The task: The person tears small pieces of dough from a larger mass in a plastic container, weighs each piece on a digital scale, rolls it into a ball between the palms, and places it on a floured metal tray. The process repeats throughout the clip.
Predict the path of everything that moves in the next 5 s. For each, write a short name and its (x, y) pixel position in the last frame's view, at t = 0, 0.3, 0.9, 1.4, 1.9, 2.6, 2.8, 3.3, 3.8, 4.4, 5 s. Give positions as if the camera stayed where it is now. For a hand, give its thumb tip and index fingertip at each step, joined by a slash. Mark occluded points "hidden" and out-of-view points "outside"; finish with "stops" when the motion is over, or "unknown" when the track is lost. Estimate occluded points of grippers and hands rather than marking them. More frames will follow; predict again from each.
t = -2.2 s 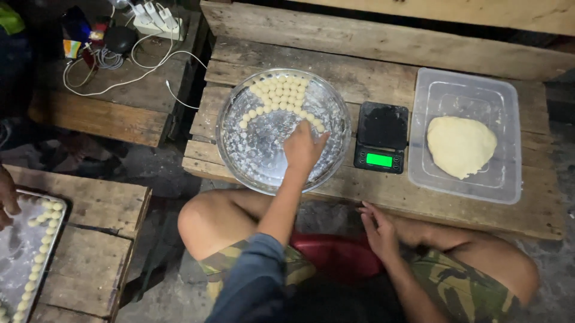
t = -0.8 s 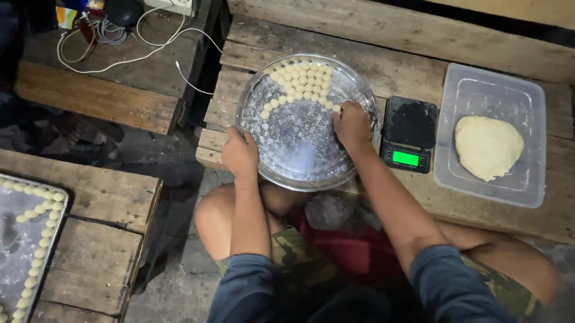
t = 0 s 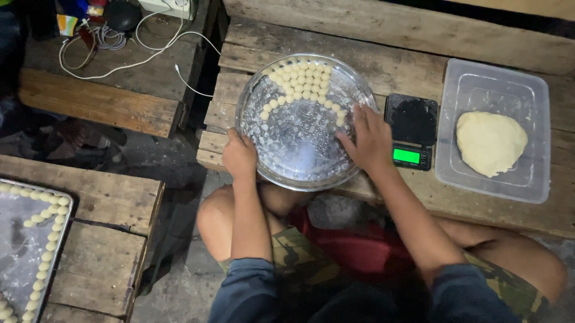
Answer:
small dough piece: hidden hidden hidden hidden hidden (494, 168) (494, 173) (493, 175) (493, 176) (496, 176) (540, 181)
left hand: (243, 137)/(236, 135) (269, 130)/(264, 131) (352, 129)/(344, 124) (356, 130)/(346, 124) (377, 203)/(365, 211) (499, 166)/(516, 153) (485, 175)/(514, 153) (492, 172)/(519, 150) (495, 172)/(515, 149) (500, 171)/(519, 148) (489, 166)/(518, 147)
right hand: (337, 132)/(354, 106) (390, 193)/(393, 175) (447, 208)/(455, 192) (446, 206)/(452, 191) (494, 187)/(514, 174) (518, 170)/(518, 167) (515, 168)/(519, 169) (507, 171)/(514, 171) (504, 171)/(512, 170) (515, 173)/(519, 170) (559, 181)/(566, 183)

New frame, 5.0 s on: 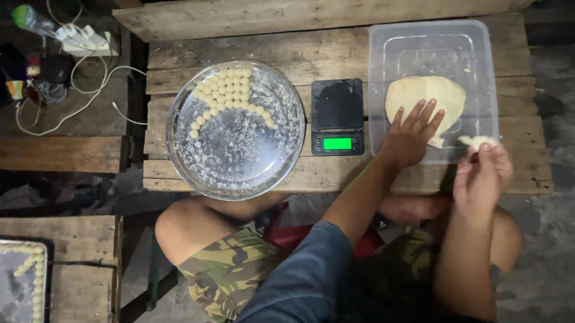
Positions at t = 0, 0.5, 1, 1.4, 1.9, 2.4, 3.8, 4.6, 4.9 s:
small dough piece: (479, 142) (395, 160) (313, 197) (313, 193) (319, 195) (316, 194) (338, 110) stops
left hand: (419, 138)/(442, 113) (389, 174)/(392, 156) (308, 210)/(304, 203) (306, 202)/(303, 196) (316, 208)/(313, 196) (306, 199)/(306, 190) (317, 230)/(310, 230) stops
right hand: (479, 143)/(485, 145) (392, 165)/(402, 166) (314, 203)/(316, 199) (305, 209)/(316, 191) (308, 201)/(309, 202) (308, 200)/(314, 197) (419, 203)/(431, 197) (420, 152)/(437, 144) (424, 139)/(432, 138)

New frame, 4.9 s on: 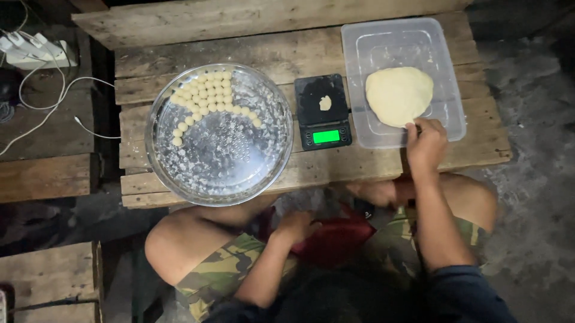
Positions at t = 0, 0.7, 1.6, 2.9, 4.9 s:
small dough piece: (325, 103) (325, 103) (325, 103) (330, 88) hidden
tiny pinch of dough: (411, 125) (335, 95) hidden hidden hidden
left hand: (322, 225)/(314, 222) (313, 227)/(308, 228) (354, 166)/(355, 163) (343, 93)/(337, 89) (310, 240)/(353, 203)
right hand: (408, 124)/(415, 122) (338, 94)/(339, 97) (438, 142)/(438, 136) (430, 130)/(432, 125) (355, 283)/(351, 236)

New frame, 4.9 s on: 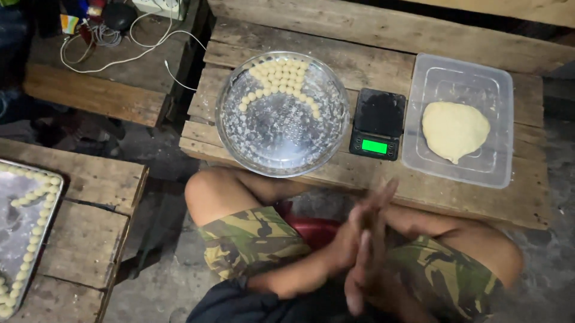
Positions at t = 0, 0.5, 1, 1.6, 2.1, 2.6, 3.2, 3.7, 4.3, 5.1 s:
left hand: (355, 204)/(397, 192) (344, 235)/(368, 210) (370, 223)/(372, 196) (344, 232)/(350, 197) (353, 213)/(368, 198) (346, 225)/(357, 202) (303, 183)/(305, 170) (249, 135)/(247, 128) (242, 118)/(237, 117) (248, 113)/(238, 114)
right hand: (372, 268)/(383, 223) (356, 222)/(388, 202) (356, 245)/(375, 203) (372, 218)/(402, 203) (358, 223)/(372, 210) (353, 212)/(372, 184) (384, 206)/(401, 180) (376, 196)/(390, 176) (369, 194)/(382, 177) (369, 193)/(380, 177)

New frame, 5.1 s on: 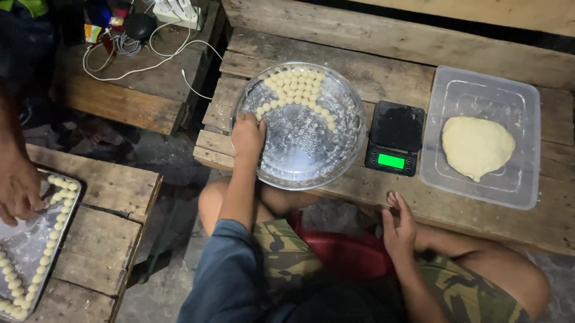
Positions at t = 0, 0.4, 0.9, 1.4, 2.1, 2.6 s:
left hand: (264, 123)/(253, 123) (268, 120)/(254, 120) (272, 137)/(262, 135) (403, 239)/(398, 238) (461, 206)/(470, 182) (462, 206)/(473, 181)
right hand: (387, 210)/(399, 194) (385, 209)/(396, 195) (417, 205)/(429, 193) (469, 182)/(494, 170) (478, 169)/(493, 177) (477, 176)/(487, 178)

